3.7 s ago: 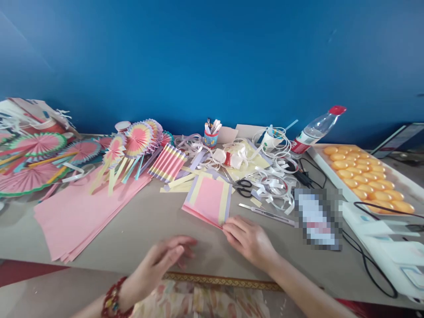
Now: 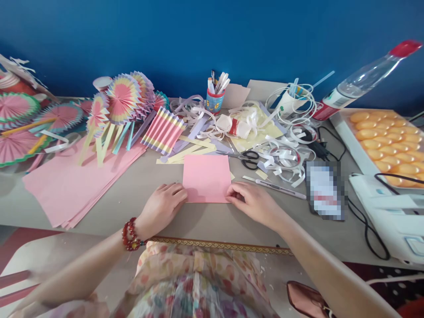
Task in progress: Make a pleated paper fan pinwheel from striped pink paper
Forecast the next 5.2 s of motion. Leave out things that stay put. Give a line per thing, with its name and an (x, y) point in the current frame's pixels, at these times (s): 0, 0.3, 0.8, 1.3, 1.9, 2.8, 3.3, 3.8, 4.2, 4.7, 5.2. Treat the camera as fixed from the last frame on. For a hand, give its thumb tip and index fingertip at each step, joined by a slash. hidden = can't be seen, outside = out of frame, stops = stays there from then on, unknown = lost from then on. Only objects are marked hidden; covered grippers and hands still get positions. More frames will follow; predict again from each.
pink paper with yellow and purple stripes: (207, 178) (206, 179) (206, 179) (207, 178) (207, 178) (207, 168) (207, 180) (208, 181) (205, 183) (205, 185) (207, 186)
left hand: (186, 196)/(184, 203) (187, 196)/(184, 202) (185, 196)/(183, 203) (182, 203)/(200, 198) (186, 226)/(197, 195) (188, 193)/(202, 173) (192, 199)/(201, 193) (195, 203)/(198, 201) (196, 204)/(199, 202) (200, 204)/(206, 201) (185, 207)/(190, 206)
right hand: (230, 197)/(231, 200) (229, 197)/(230, 200) (230, 197)/(230, 201) (234, 204)/(223, 200) (228, 205)/(222, 200) (225, 230)/(211, 229) (227, 205)/(220, 204) (224, 206)/(221, 209) (218, 204)/(218, 209) (218, 204)/(219, 208) (226, 210)/(221, 209)

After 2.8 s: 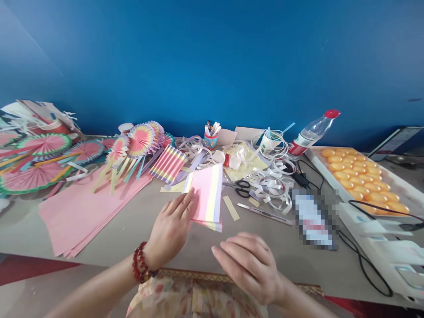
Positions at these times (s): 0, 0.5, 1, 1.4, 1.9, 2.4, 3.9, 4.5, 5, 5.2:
pink paper with yellow and purple stripes: (204, 195) (205, 206) (205, 208) (203, 209) (203, 211) (205, 212) (203, 208) stops
left hand: (188, 218)/(201, 199) (191, 225)/(199, 219) (194, 229)/(196, 228) (195, 229)/(198, 228) (199, 228)/(204, 226) (185, 234)/(190, 232) (185, 220)/(184, 228) stops
right hand: (221, 252)/(208, 250) (223, 230)/(217, 230) (220, 232)/(218, 236) (215, 230)/(215, 235) (214, 229)/(215, 233) (223, 236)/(218, 236) (222, 224)/(223, 229) stops

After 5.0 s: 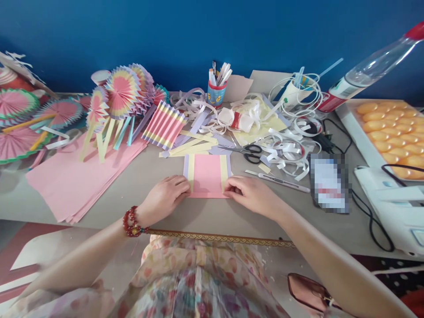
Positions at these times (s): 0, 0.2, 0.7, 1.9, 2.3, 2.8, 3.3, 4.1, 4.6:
pink paper with yellow and purple stripes: (207, 176) (207, 175) (207, 175) (207, 175) (207, 175) (211, 168) (211, 156) (207, 169) (210, 176)
left hand: (188, 189)/(186, 197) (188, 190)/(186, 197) (188, 189)/(186, 197) (202, 215)/(210, 197) (209, 241)/(217, 196) (178, 200)/(188, 196) (191, 183)/(205, 172) (198, 187)/(205, 182) (190, 193)/(193, 193)
right hand: (228, 192)/(229, 196) (228, 191)/(229, 195) (228, 192)/(230, 195) (228, 208)/(220, 199) (229, 205)/(220, 194) (235, 188)/(228, 188) (226, 201)/(222, 184) (229, 192)/(224, 191) (234, 198)/(227, 199)

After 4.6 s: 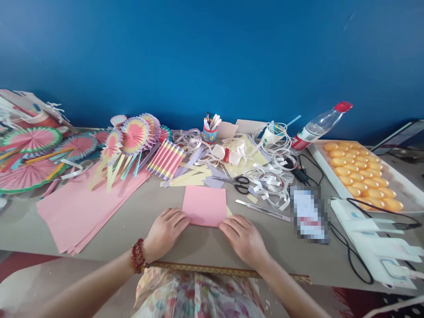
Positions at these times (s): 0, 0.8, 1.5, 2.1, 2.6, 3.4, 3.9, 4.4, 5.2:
left hand: (187, 223)/(189, 222) (189, 214)/(187, 218) (189, 213)/(185, 216) (189, 214)/(185, 219) (188, 215)/(185, 219) (188, 215)/(184, 220) (189, 214)/(186, 217) (185, 219)/(205, 221) (191, 249)/(205, 220)
right hand: (225, 228)/(219, 229) (218, 219)/(219, 223) (219, 218)/(220, 220) (220, 217)/(220, 220) (222, 218)/(222, 221) (222, 220)/(225, 225) (222, 220)/(222, 222) (220, 224)/(211, 221) (227, 233)/(210, 223)

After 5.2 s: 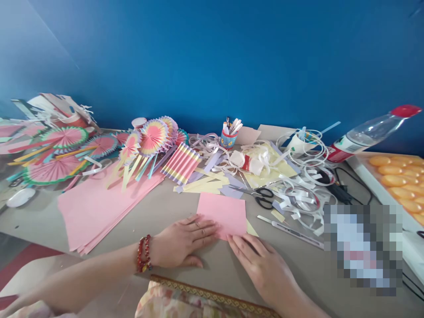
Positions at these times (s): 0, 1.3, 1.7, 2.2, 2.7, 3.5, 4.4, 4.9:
pink paper with yellow and purple stripes: (222, 215) (219, 216) (219, 216) (224, 217) (211, 214) (222, 221) (218, 225) (218, 223)
left hand: (204, 269)/(221, 235) (197, 274)/(208, 228) (186, 245)/(192, 219) (190, 248)/(198, 236) (209, 244)/(216, 236) (212, 233)/(216, 226) (198, 240)/(203, 239) (198, 236)/(200, 239)
right hand: (246, 254)/(226, 240) (239, 268)/(230, 241) (244, 246)/(230, 236) (248, 239)/(233, 233) (225, 263)/(212, 253) (229, 249)/(221, 233) (244, 251)/(237, 251) (239, 248)/(235, 250)

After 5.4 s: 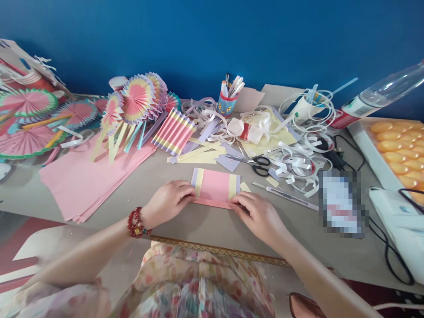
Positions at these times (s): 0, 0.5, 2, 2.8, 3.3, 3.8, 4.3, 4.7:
left hand: (195, 195)/(194, 200) (197, 191)/(193, 195) (196, 194)/(189, 199) (196, 194)/(189, 200) (196, 194)/(189, 200) (197, 194)/(190, 199) (195, 204)/(216, 203) (198, 232)/(212, 202)
right hand: (234, 202)/(232, 208) (234, 201)/(233, 204) (234, 202)/(233, 205) (236, 203)/(235, 208) (236, 205)/(236, 212) (235, 203)/(234, 209) (232, 212)/(221, 206) (234, 226)/(226, 208)

